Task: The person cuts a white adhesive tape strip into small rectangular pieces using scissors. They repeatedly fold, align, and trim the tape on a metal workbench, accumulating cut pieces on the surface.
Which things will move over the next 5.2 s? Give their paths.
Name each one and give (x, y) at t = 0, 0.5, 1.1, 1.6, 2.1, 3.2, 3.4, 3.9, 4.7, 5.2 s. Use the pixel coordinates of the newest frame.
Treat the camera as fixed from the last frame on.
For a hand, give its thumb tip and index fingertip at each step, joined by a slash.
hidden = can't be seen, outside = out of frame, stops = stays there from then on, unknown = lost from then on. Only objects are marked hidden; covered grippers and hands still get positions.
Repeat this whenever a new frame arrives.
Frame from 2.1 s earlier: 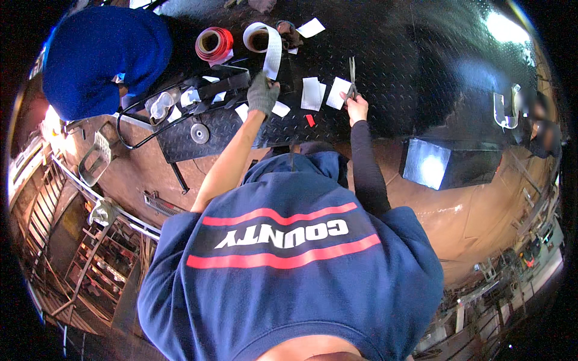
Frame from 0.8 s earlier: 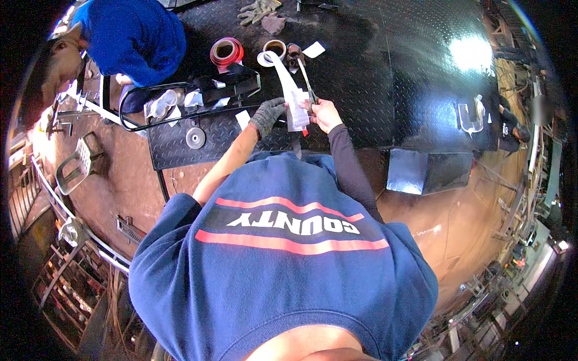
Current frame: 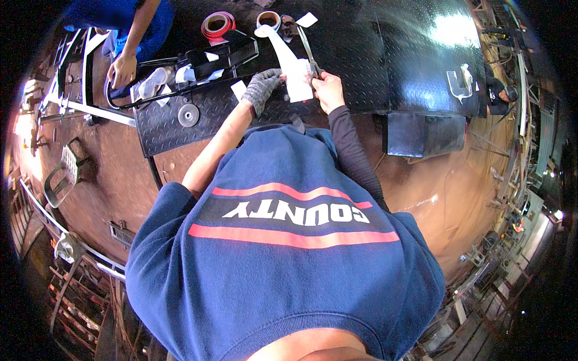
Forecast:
metal scissors: (312, 61) (305, 53) (301, 49) (304, 49) (309, 51) (298, 60) (295, 62) (294, 59) (287, 67) (286, 70)
white tape roll with unrolled strip: (284, 54) (277, 49) (273, 47) (277, 47) (280, 47) (273, 49) (270, 50) (270, 48) (261, 47) (260, 50)
rectangular white tape piece: (300, 81) (292, 73) (288, 69) (290, 68) (294, 68) (286, 83) (283, 87) (283, 84) (272, 78) (271, 82)
left hand: (286, 75)/(287, 75) (278, 83)/(281, 81) (275, 78)/(279, 76) (278, 76)/(281, 74) (283, 76)/(285, 74) (283, 65)/(286, 70) (281, 67)/(283, 72) (278, 64)/(280, 70) (267, 56)/(279, 62) (268, 59)/(277, 66)
right hand: (308, 80)/(307, 76) (300, 71)/(298, 67) (291, 66)/(294, 62) (293, 65)/(296, 63) (298, 66)/(301, 62) (289, 77)/(292, 72) (287, 80)/(290, 75) (286, 77)/(288, 71) (284, 81)/(283, 78) (282, 83)/(282, 82)

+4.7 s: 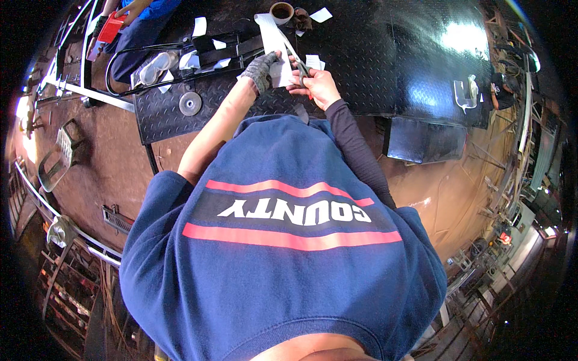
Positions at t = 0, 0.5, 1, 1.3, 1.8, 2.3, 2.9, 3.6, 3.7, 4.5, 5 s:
metal scissors: (299, 64) (297, 67) (314, 92) (314, 113) (313, 99) (312, 85) (355, 58) (444, 27) (389, 16) (307, 60) (295, 73)
white tape roll with unrolled strip: (273, 41) (271, 43) (268, 47) (262, 44) (264, 41) (262, 40) (284, 36) (267, 39) (266, 36) (274, 28) (269, 35)
rectangular white tape piece: (282, 74) (280, 77) (269, 91) (270, 92) (266, 83) (262, 81) (277, 72) (259, 80) (259, 79) (262, 62) (260, 72)
left hand: (278, 50)/(290, 57) (279, 54)/(288, 62) (274, 67)/(279, 72) (268, 75)/(277, 80) (270, 66)/(277, 72) (271, 63)/(275, 69) (285, 52)/(288, 59) (263, 61)/(266, 64) (264, 59)/(268, 63) (271, 41)/(272, 49) (269, 56)/(274, 64)
right hand: (294, 78)/(293, 75) (292, 81)/(292, 79) (318, 108)/(333, 115) (325, 124)/(334, 114) (322, 106)/(322, 103) (319, 78)/(312, 80) (353, 69)/(336, 72) (443, 40)/(422, 41) (389, 38)/(374, 44) (307, 72)/(309, 86) (307, 94)/(302, 96)

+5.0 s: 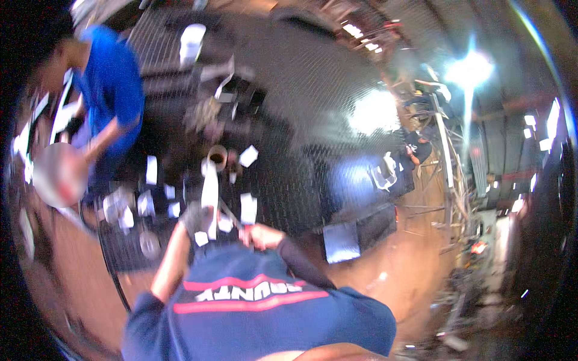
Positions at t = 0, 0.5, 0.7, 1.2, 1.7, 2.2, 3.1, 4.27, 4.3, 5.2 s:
metal scissors: (235, 221) (236, 214) (236, 216) (234, 214) (232, 213) (231, 213) (227, 210) (228, 208) (228, 209) (221, 212)
white tape roll with unrolled strip: (210, 187) (203, 189) (205, 190) (208, 194) (209, 194) (208, 195) (207, 193) (209, 193) (210, 193) (208, 199)
rectangular white tape piece: (207, 222) (203, 227) (203, 227) (205, 229) (207, 229) (206, 231) (206, 231) (212, 229) (213, 229) (208, 236)
right hand: (247, 239)/(243, 240) (246, 222)/(254, 229) (244, 224)/(252, 229) (240, 221)/(248, 226) (239, 220)/(246, 223) (238, 221)/(245, 223) (238, 219)/(245, 218) (244, 217)/(242, 218) (243, 216)/(240, 218) (231, 219)/(240, 220)

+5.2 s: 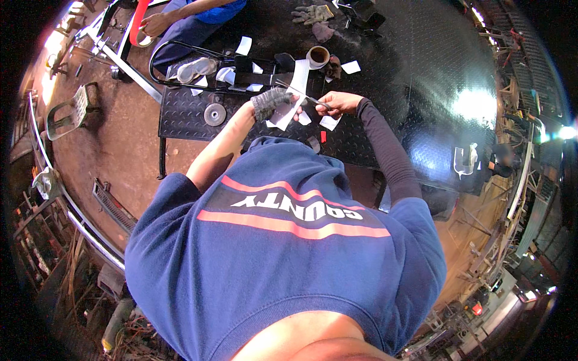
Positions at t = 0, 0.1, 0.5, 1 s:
metal scissors: (308, 98) (309, 100) (307, 100) (317, 76)
white tape roll with unrolled strip: (300, 79) (300, 79) (300, 79) (308, 64)
rectangular white tape piece: (284, 116) (284, 116) (283, 116) (279, 86)
left hand: (298, 98)/(299, 107) (297, 99)/(299, 107) (296, 100)/(296, 106) (279, 69)/(287, 69)
right hand: (317, 108)/(325, 114) (316, 109)/(324, 115) (311, 108)/(318, 113) (321, 88)/(314, 100)

